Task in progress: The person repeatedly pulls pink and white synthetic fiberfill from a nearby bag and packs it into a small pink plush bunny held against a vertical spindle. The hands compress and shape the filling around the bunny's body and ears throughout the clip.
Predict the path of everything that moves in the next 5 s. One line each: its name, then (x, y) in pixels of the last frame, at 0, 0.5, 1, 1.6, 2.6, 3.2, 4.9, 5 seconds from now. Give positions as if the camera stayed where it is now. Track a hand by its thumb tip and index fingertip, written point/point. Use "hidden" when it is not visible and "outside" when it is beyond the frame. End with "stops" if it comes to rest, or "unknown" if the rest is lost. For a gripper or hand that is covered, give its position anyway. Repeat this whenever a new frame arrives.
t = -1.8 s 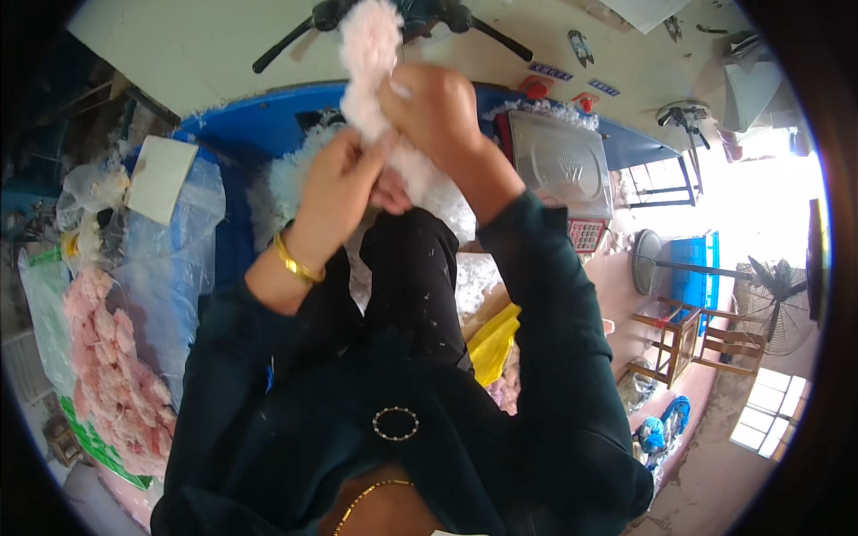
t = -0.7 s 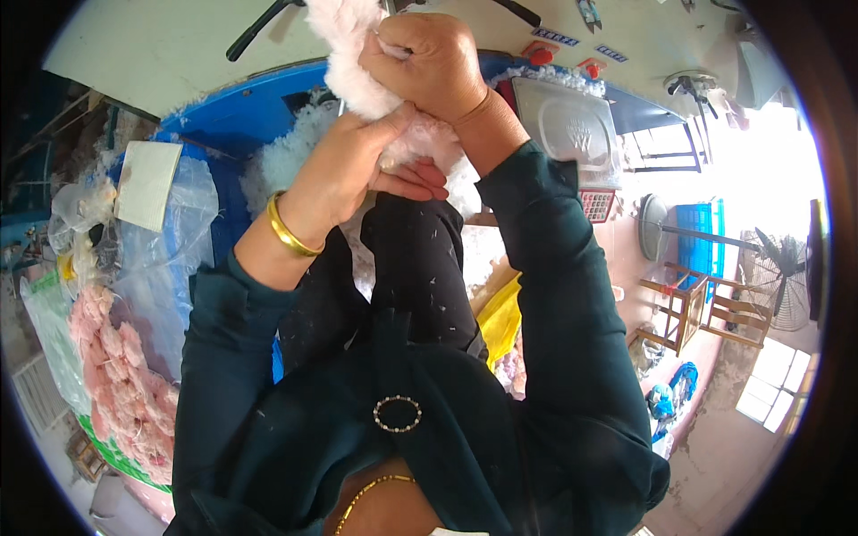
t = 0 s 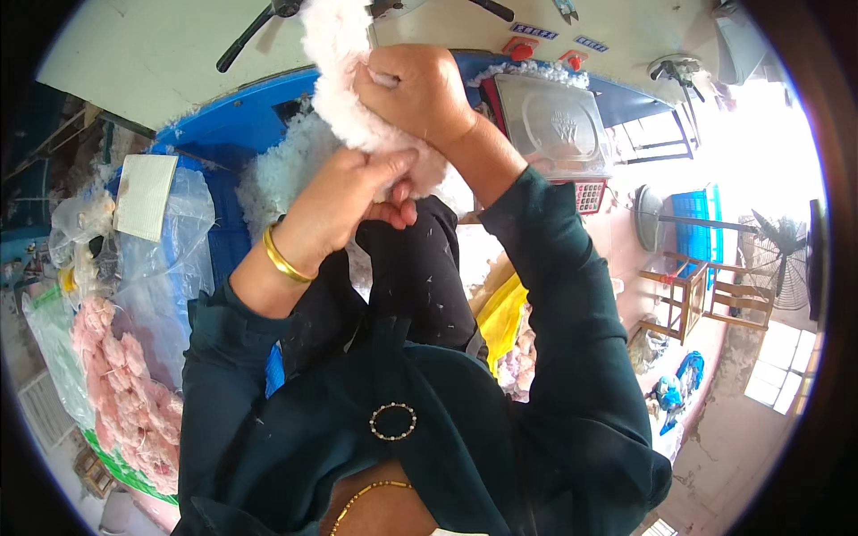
pink plush bunny: (359, 107) (386, 121) (395, 109) (366, 116) (382, 134) (515, 166) hidden hidden
left hand: (406, 142)/(416, 163) (385, 135)/(379, 114) (393, 116)/(402, 107) (358, 129)/(370, 120) (385, 188)/(378, 157) (194, 266)/(173, 268) (363, 253)/(375, 222) (356, 251)/(367, 220)
right hand: (353, 71)/(382, 76) (394, 94)/(409, 105) (399, 116)/(411, 72) (354, 157)/(394, 80) (357, 160)/(400, 97) (488, 221)/(506, 187) (392, 274)/(366, 218) (392, 270)/(368, 211)

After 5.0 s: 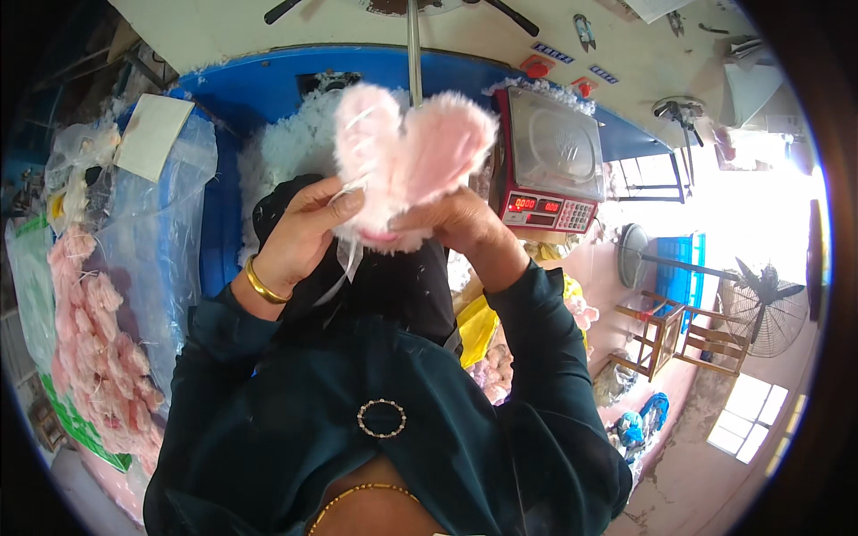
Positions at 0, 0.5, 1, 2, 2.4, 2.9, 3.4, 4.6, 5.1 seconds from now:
pink plush bunny: (395, 181) (402, 135) (399, 85) (424, 81) (435, 96) (439, 134) (435, 95) (416, 81) (422, 58)
left hand: (360, 208)/(374, 183) (388, 124)/(386, 106) (388, 62)/(401, 63) (420, 130)/(399, 115) (404, 141)/(397, 120) (420, 176)/(414, 143) (421, 129)/(400, 118) (403, 108)/(398, 95) (428, 110)/(397, 94)
right hand: (393, 228)/(378, 174) (420, 151)/(428, 116) (431, 43)/(436, 44) (438, 42)/(440, 43) (443, 52)/(448, 47) (418, 121)/(409, 108) (451, 57)/(459, 52) (444, 32)/(451, 29) outside/(439, 4)

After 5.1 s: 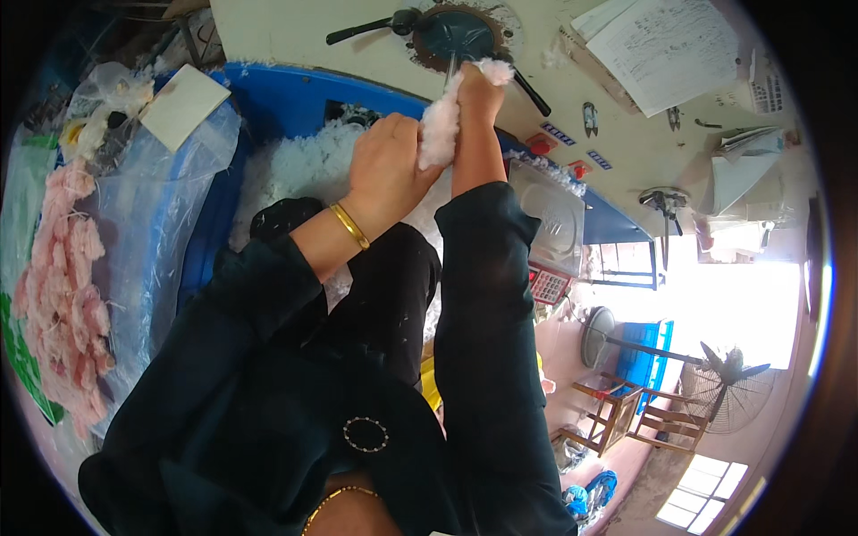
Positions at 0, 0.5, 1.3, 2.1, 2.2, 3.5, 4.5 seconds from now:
pink plush bunny: (445, 114) (439, 144) (393, 165) (424, 122) (419, 137) (419, 139) (420, 116)
left hand: (440, 160)/(419, 139) (414, 176)/(406, 153) (376, 170)/(393, 172) (419, 182)/(403, 161) (411, 191)/(406, 164) (415, 158)/(429, 154) (403, 145)/(418, 127)
right hand: (466, 64)/(470, 69) (467, 111)/(467, 105) (396, 220)/(407, 198) (432, 101)/(448, 100) (429, 121)/(444, 126) (434, 132)/(440, 125) (436, 89)/(444, 94)

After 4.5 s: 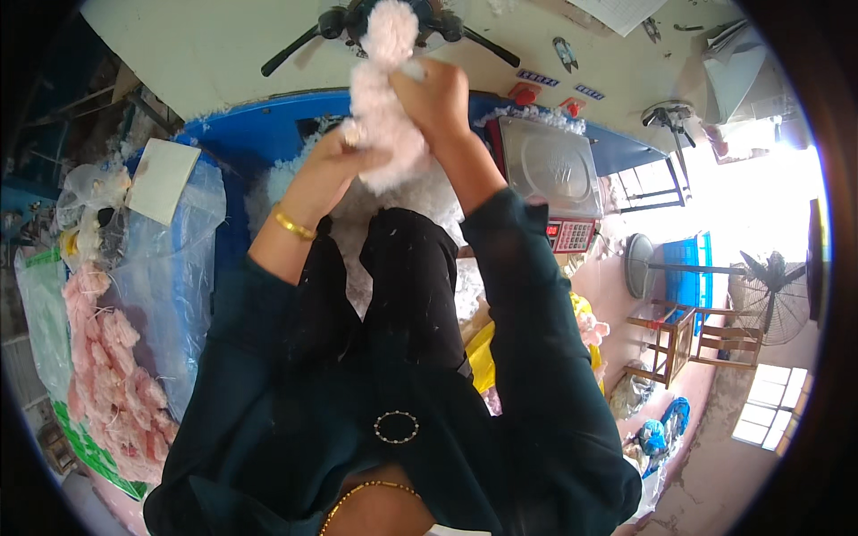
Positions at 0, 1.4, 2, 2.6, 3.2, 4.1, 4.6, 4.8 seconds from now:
pink plush bunny: (385, 114) (415, 101) (432, 157) hidden hidden hidden hidden hidden
pink plush bunny: hidden hidden hidden (126, 284) (364, 221) (396, 240) (376, 133) (393, 121)
left hand: (376, 152)/(387, 126) (419, 111)/(399, 86) (230, 233)/(206, 217) (132, 312)/(127, 312) (337, 227)/(357, 209) (384, 232)/(384, 206) (387, 146)/(394, 130) (382, 101)/(399, 112)
right hand: (392, 79)/(404, 80) (411, 90)/(408, 90) (434, 150)/(444, 122) (520, 282)/(517, 273) (355, 229)/(354, 212) (413, 249)/(402, 220) (408, 144)/(418, 123) (408, 65)/(428, 71)

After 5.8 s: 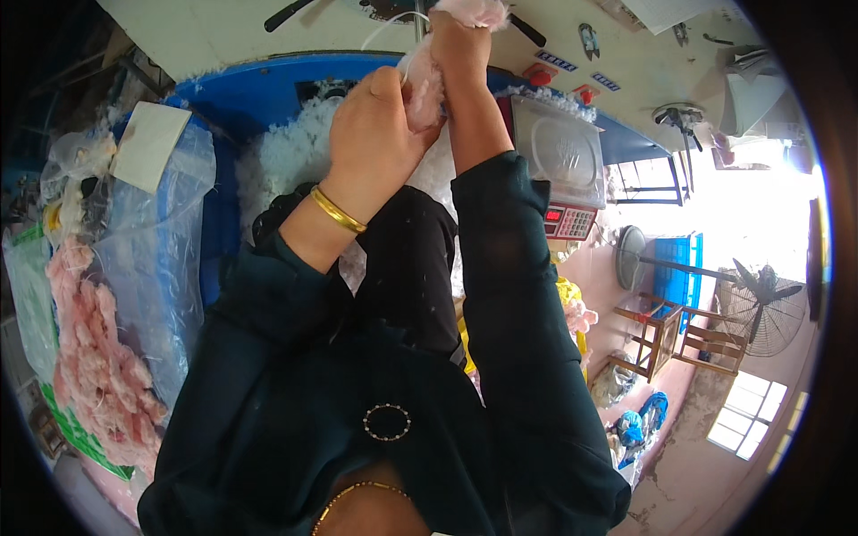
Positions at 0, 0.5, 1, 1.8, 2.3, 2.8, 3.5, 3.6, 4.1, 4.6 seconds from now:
pink plush bunny: (426, 78) (405, 145) (388, 164) (394, 112) (392, 93) (386, 82) (403, 88) (404, 75) (397, 74) (395, 109)
left hand: (431, 125)/(404, 95) (388, 132)/(389, 125) (384, 127)/(408, 129) (391, 162)/(397, 135) (429, 161)/(424, 145) (405, 98)/(412, 88) (422, 138)/(414, 122) (425, 134)/(414, 105) (414, 132)/(414, 117) (352, 118)/(375, 102)
right hand: (433, 14)/(440, 15) (457, 98)/(433, 97) (385, 205)/(407, 191) (401, 83)/(423, 89) (402, 59)/(424, 65) (397, 56)/(418, 63) (416, 89)/(418, 91) (416, 74)/(420, 75) (409, 75)/(411, 72) (404, 88)/(405, 93)

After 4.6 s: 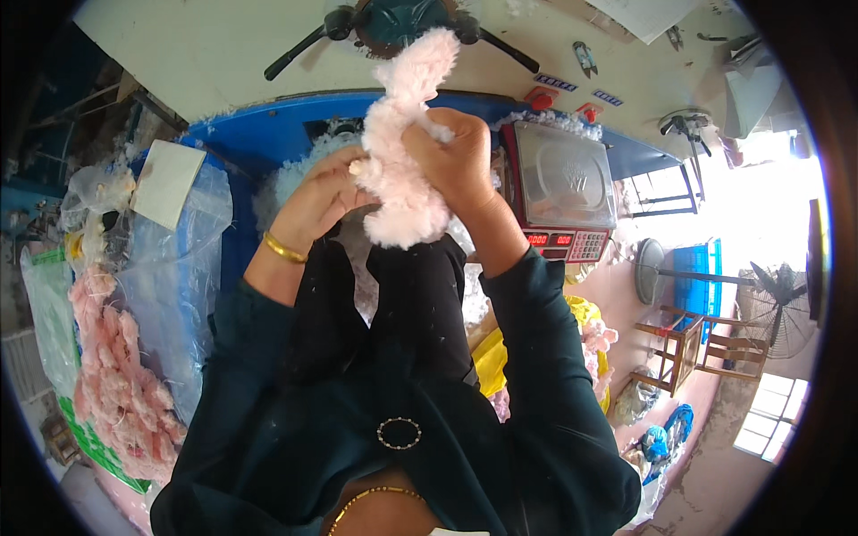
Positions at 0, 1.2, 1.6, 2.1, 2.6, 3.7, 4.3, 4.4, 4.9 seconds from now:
pink plush bunny: (399, 154) (430, 144) (431, 143) (444, 157) hidden hidden hidden hidden hidden
pink plush bunny: hidden hidden hidden (120, 337) (157, 294) (402, 259) (410, 245) (419, 197) (410, 154)
left hand: (359, 165)/(382, 147) (454, 197)/(429, 122) (403, 189)/(386, 132) (137, 323)/(131, 321) (140, 292)/(143, 295) (376, 255)/(392, 231) (394, 242)/(402, 213) (398, 197)/(402, 178) (392, 131)/(406, 130)
right hand: (407, 134)/(409, 138) (433, 144)/(432, 123) (438, 134)/(447, 113) (423, 185)/(473, 143) (554, 320)/(546, 299) (408, 261)/(390, 229) (425, 260)/(414, 225) (431, 211)/(429, 185) (422, 89)/(440, 90)

